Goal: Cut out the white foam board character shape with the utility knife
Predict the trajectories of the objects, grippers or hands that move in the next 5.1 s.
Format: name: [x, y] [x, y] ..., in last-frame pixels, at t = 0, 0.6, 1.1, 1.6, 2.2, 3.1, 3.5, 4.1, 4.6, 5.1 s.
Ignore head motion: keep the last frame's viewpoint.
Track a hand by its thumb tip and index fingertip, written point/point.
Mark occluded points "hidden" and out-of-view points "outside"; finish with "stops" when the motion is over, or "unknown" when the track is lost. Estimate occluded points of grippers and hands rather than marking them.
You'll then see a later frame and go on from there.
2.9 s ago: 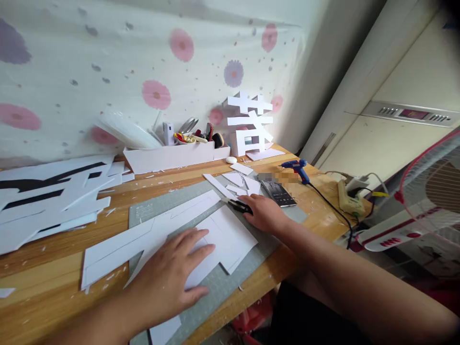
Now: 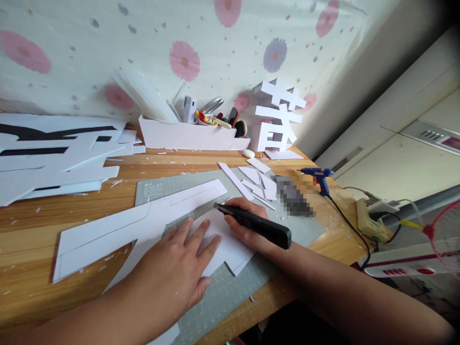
black utility knife: [254, 223] [246, 228] [251, 227] [253, 231] [255, 234] [266, 247] [277, 260] [294, 279] [306, 292] [319, 315]
left hand: [212, 276]/[216, 240] [196, 266]/[213, 243] [199, 269]/[216, 241] [212, 278]/[215, 241] [210, 276]/[216, 239] [209, 275]/[216, 239] [206, 273]/[216, 238] [198, 269]/[214, 239] stops
right hand: [224, 220]/[223, 208] [221, 225]/[218, 210] [224, 224]/[221, 210] [226, 224]/[222, 212] [228, 229]/[222, 217] [237, 237]/[230, 226] [245, 245]/[237, 235] [257, 260]/[247, 251] [265, 271]/[255, 261] [273, 283]/[263, 271]

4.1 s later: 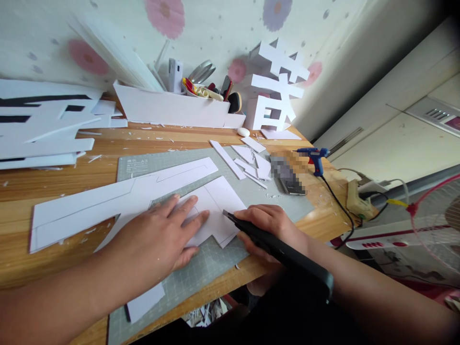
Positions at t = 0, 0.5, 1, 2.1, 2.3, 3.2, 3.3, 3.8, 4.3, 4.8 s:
black utility knife: [277, 249] [287, 260] [297, 279] [275, 234] [276, 232] [269, 210] [274, 216] [278, 223] [288, 196] [251, 200]
white foam board character with pencil outlines: [137, 205] [137, 205] [137, 205] [143, 189] [146, 185] [145, 187] [141, 185] [140, 181] [142, 198] [142, 202]
left hand: [187, 242]/[203, 215] [188, 242]/[201, 217] [188, 240]/[202, 216] [184, 233]/[206, 208] [184, 238]/[209, 212] [193, 249]/[217, 214] [191, 247]/[216, 212] [191, 248]/[218, 214] [190, 246]/[207, 210] [196, 249]/[203, 214]
right hand: [242, 232]/[233, 224] [250, 242]/[241, 233] [257, 253]/[247, 242] [246, 210]/[243, 186] [246, 209]/[243, 187] [239, 193]/[238, 183] [242, 193]/[242, 183] [245, 194]/[250, 185] [249, 181]/[249, 172] [217, 197]/[218, 186]

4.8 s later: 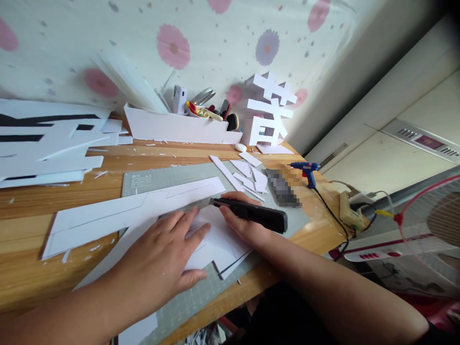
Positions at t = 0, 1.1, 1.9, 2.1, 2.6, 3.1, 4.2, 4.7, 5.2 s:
black utility knife: [252, 213] [253, 231] [274, 263] [282, 276] [308, 335] [312, 281] [277, 219] [275, 218] [274, 213]
white foam board character with pencil outlines: [145, 216] [145, 216] [145, 216] [145, 216] [145, 216] [149, 214] [160, 197] [163, 190] [166, 186]
rectangular white foam board offcut: hidden hidden hidden hidden hidden [238, 219] [240, 197] hidden hidden
left hand: [198, 264]/[206, 227] [196, 262]/[209, 229] [198, 258]/[208, 229] [196, 258]/[207, 230] [197, 254]/[206, 228] [197, 253]/[203, 218] [186, 258]/[204, 216] [194, 262]/[219, 224] [190, 261]/[219, 219]
right hand: [220, 211]/[221, 199] [222, 223]/[219, 214] [237, 248]/[235, 238] [241, 256]/[238, 244] [259, 289]/[251, 277] [264, 262]/[259, 254] [242, 209]/[243, 197] [242, 225]/[238, 195] [242, 223]/[239, 192]

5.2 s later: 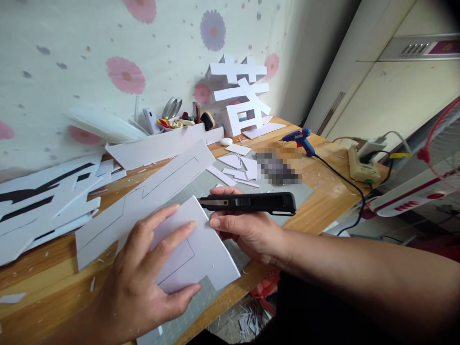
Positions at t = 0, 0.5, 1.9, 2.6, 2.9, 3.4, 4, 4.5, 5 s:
black utility knife: [248, 203] [245, 206] [246, 204] [247, 202] [245, 202] [246, 200] [240, 213] [246, 218] [250, 209]
white foam board character with pencil outlines: [140, 211] [135, 213] [139, 212] [146, 217] [148, 218] [123, 219] [111, 229] [117, 244] [113, 236]
left hand: [183, 268]/[192, 226] [184, 256]/[186, 221] [183, 259]/[188, 223] [182, 274]/[194, 236] [184, 279]/[201, 240] [183, 244]/[184, 214] [181, 239]/[173, 209] [180, 239]/[171, 210] [169, 229]/[161, 203]
right hand: [208, 225]/[214, 192] [207, 231]/[211, 198] [217, 223]/[216, 193] [213, 230]/[211, 196] [214, 221]/[216, 193] [215, 217]/[218, 194] [203, 239]/[211, 205] [197, 252]/[208, 206] [223, 217]/[222, 199]

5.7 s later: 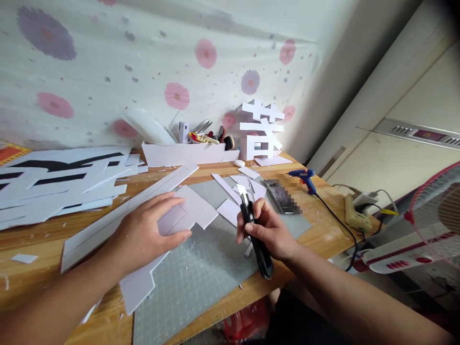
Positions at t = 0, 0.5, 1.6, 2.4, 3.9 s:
black utility knife: [255, 235] [225, 243] [227, 251] [251, 234] [271, 218]
white foam board character with pencil outlines: [137, 218] [147, 225] [137, 223] [173, 184] [202, 172]
left hand: [187, 227]/[182, 201] [190, 237]/[188, 206] [182, 235]/[182, 203] [163, 213]/[163, 193] [169, 202]/[166, 200]
right hand: [247, 226]/[259, 218] [224, 255]/[224, 244] [222, 263]/[219, 256] [235, 215]/[245, 215] [256, 203]/[265, 199]

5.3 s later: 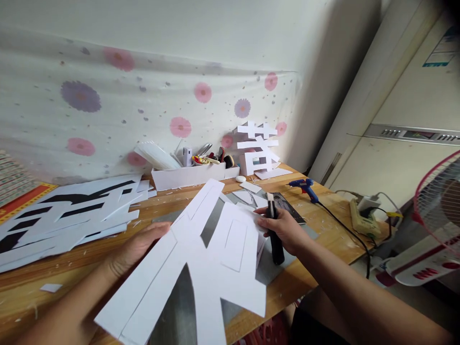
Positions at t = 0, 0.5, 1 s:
black utility knife: [275, 230] [275, 251] [272, 230]
white foam board character with pencil outlines: [201, 257] [167, 201] hidden
rectangular white foam board offcut: hidden [241, 229] [240, 205]
left hand: [172, 231]/[173, 236] [144, 212]/[150, 209] unknown
right hand: [255, 220]/[256, 213] [250, 245]/[248, 239] [251, 215]/[253, 213]

